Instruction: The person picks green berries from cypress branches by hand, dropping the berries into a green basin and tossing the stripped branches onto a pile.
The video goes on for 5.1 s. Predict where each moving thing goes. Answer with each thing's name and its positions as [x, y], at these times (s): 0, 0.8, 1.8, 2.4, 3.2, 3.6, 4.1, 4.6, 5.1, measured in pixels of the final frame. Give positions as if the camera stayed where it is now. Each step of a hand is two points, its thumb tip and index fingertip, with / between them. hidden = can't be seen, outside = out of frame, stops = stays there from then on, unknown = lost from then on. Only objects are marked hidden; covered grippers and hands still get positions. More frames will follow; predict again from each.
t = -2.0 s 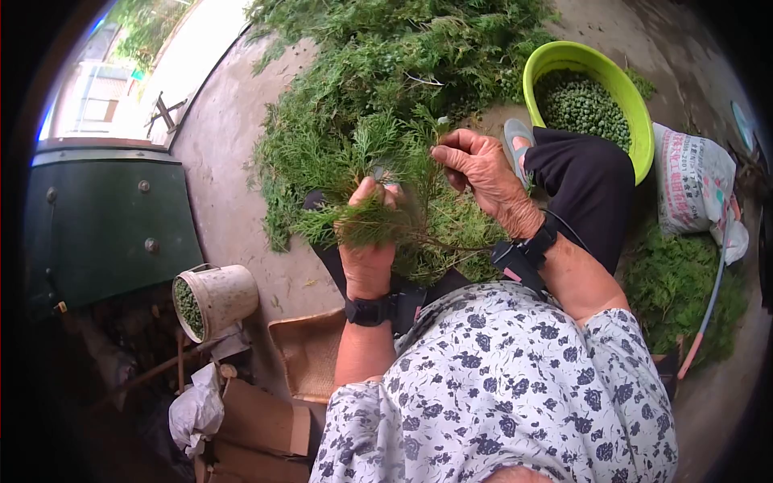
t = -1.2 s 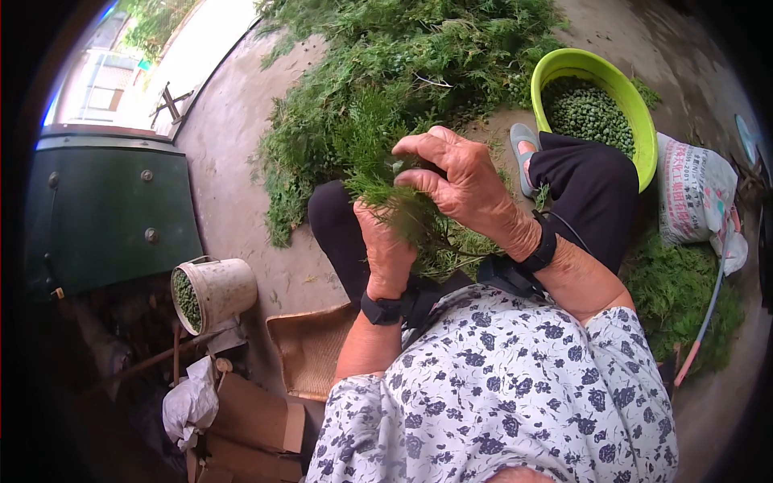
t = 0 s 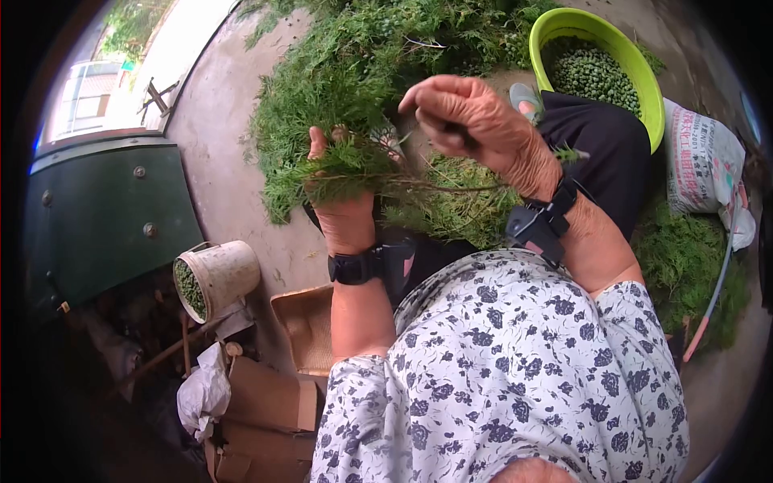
cypress branch with brown forked stem: [356, 169] [436, 91] [448, 67] [436, 121] [403, 143] [406, 142] [366, 132] [356, 117] [361, 115]
small handful of green berries: hidden hidden hidden hidden hidden hidden [570, 75] [623, 79] [645, 83]
left hand: [319, 146]/[341, 133] [312, 106]/[310, 96] [384, 144]/[379, 145] [401, 135]/[412, 128] [431, 131]/[439, 126] [431, 138]/[438, 141] [333, 124]/[342, 119] [302, 128]/[313, 119] [328, 117]/[335, 110]
right hand: [426, 100]/[412, 112] [463, 85]/[462, 76] [461, 77]/[470, 75] [448, 99]/[453, 108] [438, 118]/[438, 102] [439, 104]/[439, 114] [580, 51]/[563, 57] [647, 80]/[668, 81] [650, 75]/[642, 68]

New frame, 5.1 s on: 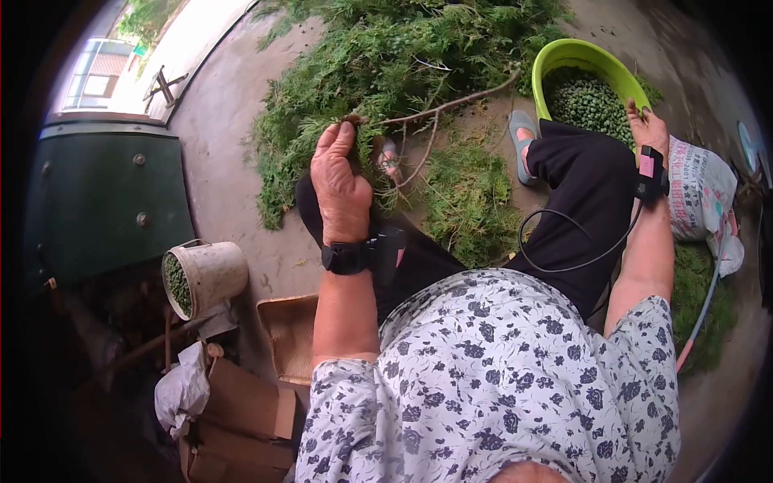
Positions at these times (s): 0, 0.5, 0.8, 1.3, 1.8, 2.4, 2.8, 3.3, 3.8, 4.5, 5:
cypress branch with brown forked stem: [372, 127] [408, 134] [393, 115] [440, 118] [476, 94] [466, 103] [461, 110] [477, 130] [477, 138] [478, 151] [480, 154]
small handful of green berries: [641, 115] [633, 91] hidden hidden hidden hidden hidden hidden hidden hidden hidden
left hand: [341, 124]/[348, 119] [398, 130]/[402, 123] [439, 149]/[442, 135] [461, 164]/[458, 166] [466, 144]/[453, 138] [476, 106]/[478, 94] [472, 120]/[475, 109] [483, 135]/[485, 125] [476, 145]/[474, 134] [475, 153]/[472, 140] [474, 156]/[472, 144]
right hand: [646, 107]/[639, 100] [637, 99]/[637, 81] [639, 99]/[643, 84] [442, 138]/[472, 94] [492, 128]/[493, 104] [472, 160]/[467, 137] [539, 103]/[539, 100] [501, 129]/[504, 119] [518, 121]/[528, 118] [498, 130]/[495, 130] [513, 136]/[505, 121]

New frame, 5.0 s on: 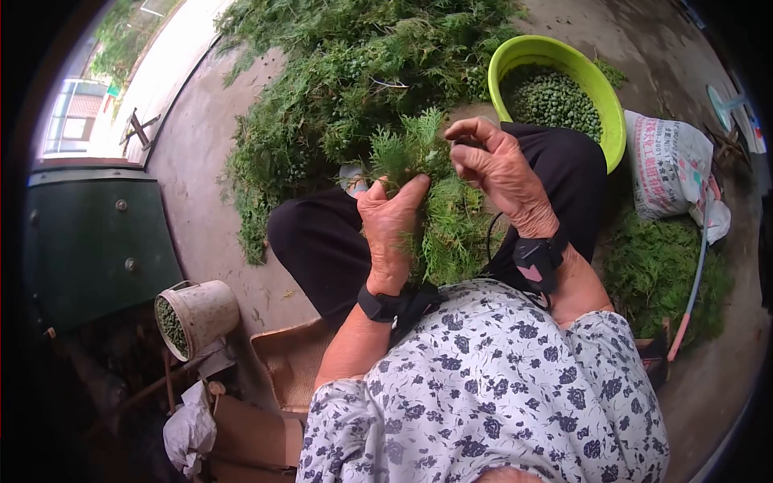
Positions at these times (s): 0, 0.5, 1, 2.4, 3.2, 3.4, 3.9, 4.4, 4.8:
cypress branch with brown forked stem: [429, 175] [430, 176] [492, 222] [301, 151] [369, 165] hidden hidden hidden hidden
cypress branch with pale stem and berry cluster: [372, 80] [372, 80] [372, 80] [372, 80] [372, 80] [372, 80] [372, 80] [364, 76] [349, 55]
left hand: [422, 178]/[419, 167] [438, 179]/[436, 170] [480, 225]/[499, 198] [222, 139]/[222, 124] [208, 134]/[208, 135] [200, 149]/[201, 151] [226, 116]/[232, 115] [252, 94]/[257, 91] [265, 95]/[266, 93]
right hand: [457, 152]/[449, 139] [450, 154]/[446, 149] [520, 121]/[511, 113] [437, 127]/[424, 119] [395, 88]/[401, 85] outside [404, 76]/[405, 77] [390, 86]/[392, 90] [390, 64]/[389, 70]

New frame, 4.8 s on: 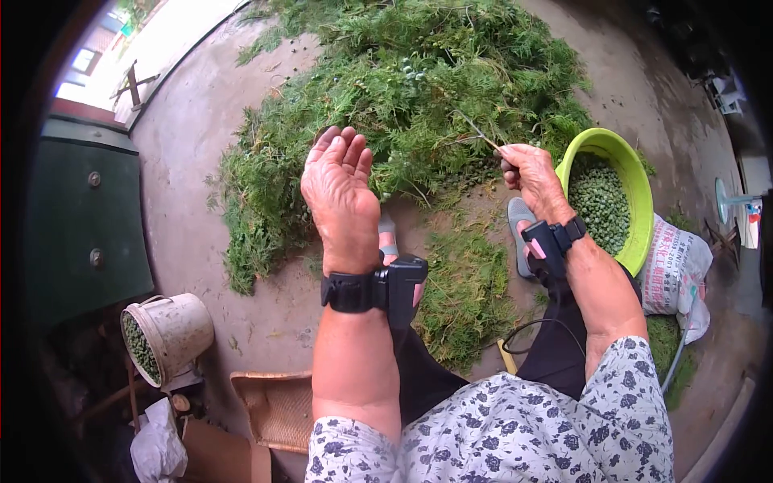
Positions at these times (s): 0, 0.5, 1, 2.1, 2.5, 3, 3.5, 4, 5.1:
cypress branch with pale stem and berry cluster: [444, 103] [473, 69] [480, 62] [496, 59] [478, 57] [457, 78] [434, 98] [427, 104] [444, 132]
left hand: [336, 138]/[334, 130] [442, 142]/[429, 121] [497, 150]/[486, 112] [433, 124]/[434, 141] [505, 134]/[508, 107] [470, 91]/[457, 63] [452, 87]/[429, 89] [442, 100]/[431, 104] [454, 109]/[459, 122]
right hand: [503, 148]/[499, 154] [530, 153]/[519, 156] [532, 149]/[518, 152] [526, 128]/[513, 129] [516, 138]/[503, 138] [506, 153]/[495, 156] [487, 176]/[481, 191] [475, 191]/[478, 207] [493, 137]/[484, 121]

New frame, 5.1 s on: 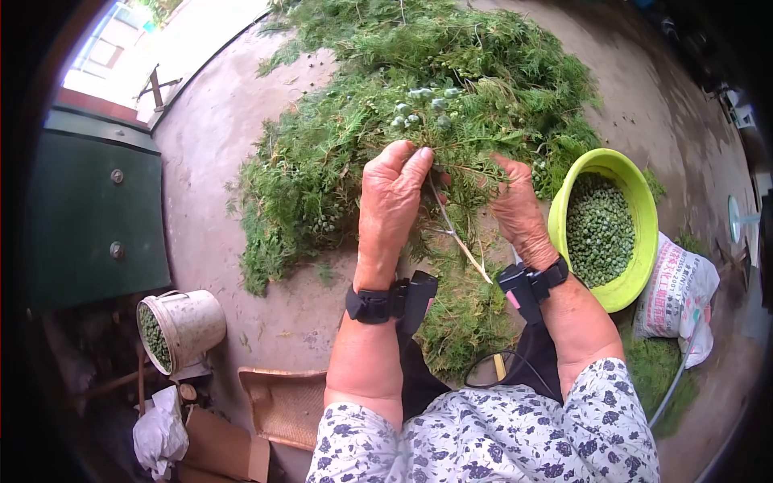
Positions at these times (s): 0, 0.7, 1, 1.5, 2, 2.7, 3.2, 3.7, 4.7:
cypress branch with pale stem and berry cluster: [432, 163] [457, 175] [448, 164] [456, 169] [456, 194] [456, 198] [450, 198] [461, 200] [460, 203]
small handful of green berries: hidden hidden hidden hidden hidden hidden [514, 162] [511, 166] [506, 176]
left hand: [430, 150]/[436, 161] [458, 165]/[451, 177] [445, 153]/[447, 157] [453, 153]/[450, 149] [454, 155]/[457, 148] [460, 163]/[459, 154] [444, 152]/[445, 151] [458, 157]/[461, 150] [458, 161]/[457, 153]
right hand: [475, 170]/[467, 154] [473, 182]/[463, 165] [517, 145]/[510, 143] [466, 188]/[468, 177] [464, 205]/[461, 200] [479, 161]/[484, 158] [524, 136]/[513, 140] [478, 165]/[471, 168] [498, 160]/[497, 152]

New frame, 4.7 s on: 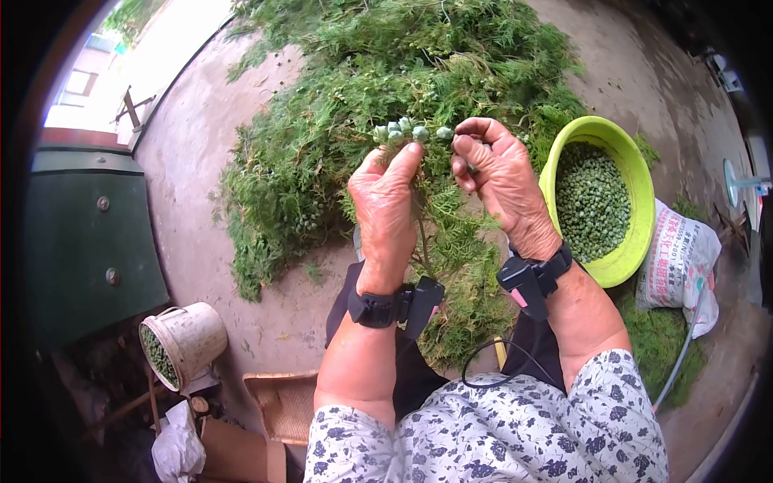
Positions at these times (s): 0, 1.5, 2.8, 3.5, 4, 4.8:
cypress branch with pale stem and berry cluster: [423, 193] [435, 198] [468, 201] [457, 203] [451, 206] [457, 209]
small handful of green berries: [473, 157] [506, 143] hidden hidden hidden [505, 166]
left hand: [415, 147]/[414, 138] [440, 159]/[441, 148] [485, 168]/[484, 163] [471, 165]/[470, 153] [465, 161]/[465, 162] [468, 164]/[467, 156]
right hand: [461, 141]/[460, 131] [516, 121]/[500, 122] [499, 145]/[487, 139] [485, 155]/[473, 148] [492, 146]/[488, 138] [474, 159]/[475, 155]

